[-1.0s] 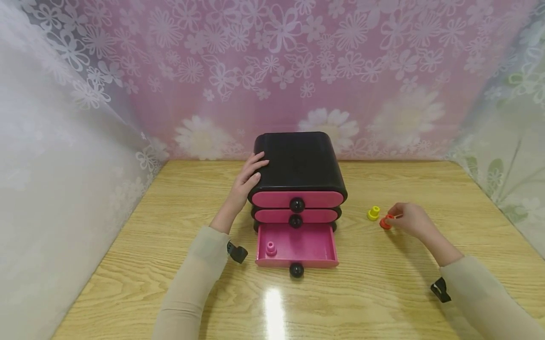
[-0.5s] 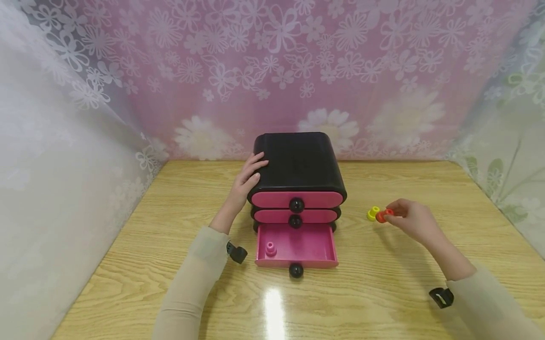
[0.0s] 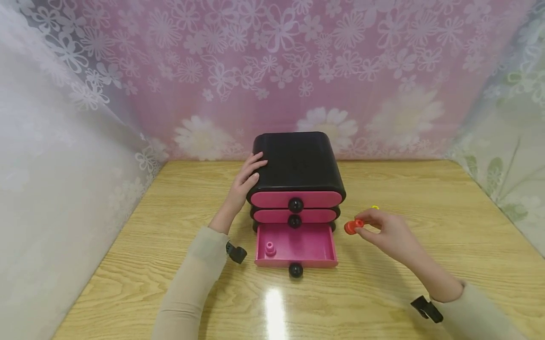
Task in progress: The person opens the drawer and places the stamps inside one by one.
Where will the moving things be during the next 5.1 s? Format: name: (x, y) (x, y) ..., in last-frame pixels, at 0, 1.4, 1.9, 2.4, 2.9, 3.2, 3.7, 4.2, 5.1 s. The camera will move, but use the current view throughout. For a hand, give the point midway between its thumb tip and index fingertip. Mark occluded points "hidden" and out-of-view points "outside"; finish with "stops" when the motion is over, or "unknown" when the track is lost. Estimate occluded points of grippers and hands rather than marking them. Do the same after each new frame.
red stamp: (353, 227) (293, 249) stops
right hand: (360, 226) (297, 249) (299, 247) (324, 232) (358, 213) (370, 203) (381, 188) (378, 191) (377, 208)

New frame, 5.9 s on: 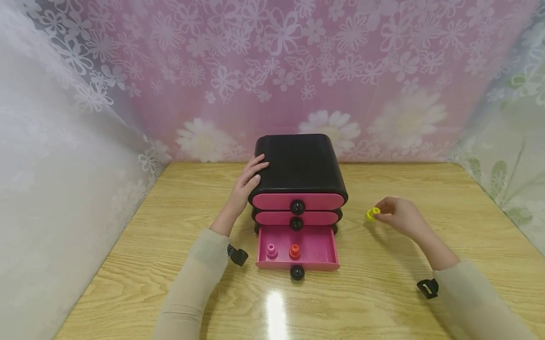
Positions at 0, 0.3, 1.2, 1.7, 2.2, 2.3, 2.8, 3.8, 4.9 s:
yellow stamp: (373, 213) (360, 220) (323, 238) (316, 245) (317, 250) stops
right hand: (378, 212) (368, 220) (330, 237) (323, 244) (323, 249) (323, 249) (322, 252) (321, 249) (310, 280)

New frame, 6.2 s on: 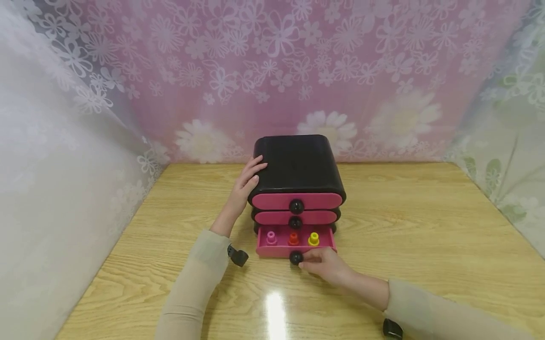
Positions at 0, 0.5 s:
right hand: (303, 262) (303, 248)

